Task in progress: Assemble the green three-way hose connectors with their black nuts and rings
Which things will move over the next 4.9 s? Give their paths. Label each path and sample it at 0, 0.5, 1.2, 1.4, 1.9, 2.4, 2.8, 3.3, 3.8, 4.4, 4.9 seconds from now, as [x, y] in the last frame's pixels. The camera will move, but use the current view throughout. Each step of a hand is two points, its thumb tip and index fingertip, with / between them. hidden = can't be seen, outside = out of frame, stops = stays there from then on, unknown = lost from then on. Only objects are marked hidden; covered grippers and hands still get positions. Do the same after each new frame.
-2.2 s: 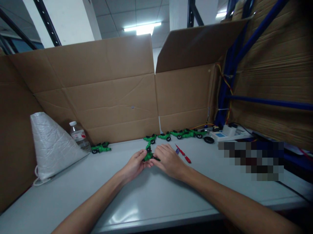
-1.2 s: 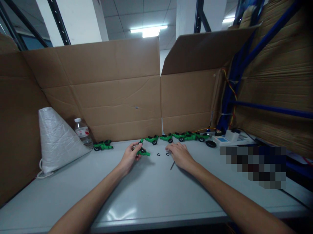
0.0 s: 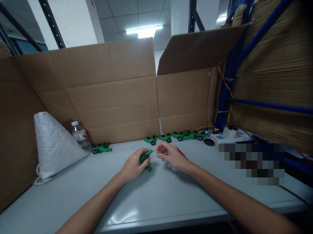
green three-way hose connector: [145, 159] [147, 159] [148, 160] [147, 159] [146, 159] [145, 159] [144, 161] [147, 163] [141, 151] [140, 152] [143, 154]
left hand: [150, 159]/[152, 153] [151, 161]/[153, 154] [154, 161]/[157, 155] [153, 159]/[156, 155] [153, 158]/[155, 158] [152, 155]/[153, 155] [152, 155]/[153, 157] [151, 155]/[153, 157] [147, 152]/[145, 150] [150, 156]/[139, 149] [153, 159]/[143, 149]
right hand: [157, 155]/[157, 153] [156, 155]/[158, 154] [155, 154]/[158, 153] [155, 155]/[158, 154] [156, 155]/[158, 157] [155, 155]/[154, 154] [156, 157]/[155, 157] [156, 156]/[155, 156] [166, 154]/[157, 152] [162, 158]/[162, 159] [156, 156]/[157, 154]

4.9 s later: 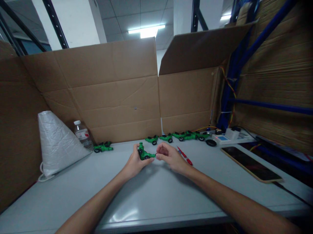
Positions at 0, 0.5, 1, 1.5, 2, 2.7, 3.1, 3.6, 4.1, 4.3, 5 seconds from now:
left hand: [153, 158]/[144, 149] [153, 158]/[145, 149] [152, 154]/[144, 149] [153, 157]/[148, 152] [153, 155]/[147, 151] [148, 148]/[151, 152] [146, 147]/[149, 152] [139, 143]/[139, 149] [143, 147]/[140, 149] [147, 150]/[144, 152] [146, 154]/[146, 151]
right hand: [156, 156]/[157, 153] [155, 158]/[156, 157] [156, 155]/[155, 151] [155, 160]/[156, 162] [156, 158]/[154, 157] [156, 158]/[155, 158] [156, 159]/[158, 161] [163, 149]/[162, 152] [161, 154]/[160, 152] [158, 160]/[156, 157] [158, 163]/[154, 161]

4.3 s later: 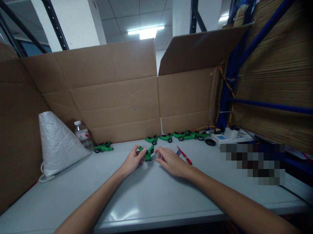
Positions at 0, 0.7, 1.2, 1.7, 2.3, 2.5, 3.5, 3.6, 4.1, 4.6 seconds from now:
green three-way hose connector: [148, 153] [146, 156] [142, 149] [140, 145] [137, 142] stops
green three-way hose connector: [106, 148] [106, 148] [106, 148] [106, 148] [106, 148] [109, 149] [127, 153] [127, 152] [145, 163] [148, 165]
screwdriver with translucent blue and red handle: [179, 153] [179, 153] hidden hidden hidden hidden [166, 156] [166, 156] [162, 154] [160, 157]
left hand: [147, 149]/[144, 152] [146, 153]/[146, 151] [140, 152]/[141, 151] [142, 153]/[142, 150] [138, 153]/[137, 143] [116, 147]/[117, 142] [130, 147]/[128, 147] [132, 150]/[128, 148] [148, 168]/[149, 158] [147, 168]/[153, 163]
right hand: [158, 160]/[156, 156] [158, 162]/[154, 161] [162, 155]/[161, 158] [161, 156]/[161, 159] [162, 155]/[162, 158] [164, 154]/[163, 157] [168, 151]/[165, 151] [166, 152]/[167, 152] [167, 156]/[164, 152] [162, 159]/[160, 158]

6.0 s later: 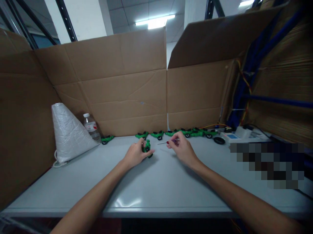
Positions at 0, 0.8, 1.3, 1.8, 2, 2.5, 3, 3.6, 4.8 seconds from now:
green three-way hose connector: [147, 148] [143, 152] [148, 150] [148, 149] [148, 150] [148, 149] [147, 151] [148, 152] [172, 168]
screwdriver with translucent blue and red handle: [170, 142] [167, 147] [161, 149] [162, 148] [162, 148] [163, 149] [161, 151] [164, 150] [168, 146]
left hand: [153, 151]/[145, 148] [150, 146]/[148, 148] [153, 146]/[151, 144] [153, 148]/[151, 145] [153, 148]/[151, 145] [153, 148]/[152, 145] [152, 149]/[152, 147] [153, 149]/[153, 148] [167, 166]/[167, 164]
right hand: [169, 141]/[173, 140] [167, 146]/[166, 150] [164, 149]/[163, 154] [165, 149]/[164, 154] [165, 149]/[164, 154] [165, 149]/[166, 155] [163, 152]/[166, 159] [165, 145]/[166, 153] [163, 146]/[165, 142]

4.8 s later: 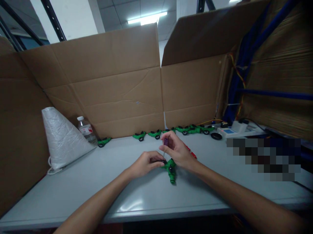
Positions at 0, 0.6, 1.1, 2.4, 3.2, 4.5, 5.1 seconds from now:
screwdriver with translucent blue and red handle: [165, 146] [163, 146] [162, 146] [158, 145] [159, 144] [161, 142] [168, 136]
small black nut: hidden hidden hidden hidden hidden [161, 158] [156, 151]
left hand: [166, 166]/[165, 163] [167, 169]/[168, 166] [167, 170]/[167, 166] [166, 169]/[166, 165] [165, 166]/[164, 164] [162, 162]/[162, 161] [157, 154]/[157, 155]
right hand: [160, 146]/[163, 142] [160, 147]/[162, 144] [159, 147]/[161, 149] [159, 147]/[159, 150] [158, 151]/[158, 148] [159, 147]/[160, 146] [166, 141]/[166, 143]

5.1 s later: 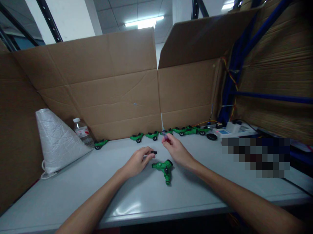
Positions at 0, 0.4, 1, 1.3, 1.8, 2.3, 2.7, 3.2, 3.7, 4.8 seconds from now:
screwdriver with translucent blue and red handle: [165, 137] [160, 150] [161, 147] [161, 144] [161, 147] [159, 151] [159, 151] [160, 148] [161, 148] [159, 153]
left hand: [155, 155]/[154, 156] [155, 158]/[154, 157] [154, 153]/[156, 151] [157, 157]/[157, 148] [158, 158]/[157, 151] [156, 151]/[157, 161] [156, 151]/[155, 161] [154, 151]/[155, 157] [155, 151]/[155, 159] [155, 152]/[155, 162]
right hand: [163, 143]/[164, 144] [156, 154]/[160, 157] [156, 152]/[160, 154] [157, 150]/[161, 153] [156, 152]/[161, 155] [157, 156]/[158, 159] [158, 158]/[157, 156] [156, 150]/[160, 156] [157, 153]/[160, 157] [159, 158]/[161, 160]

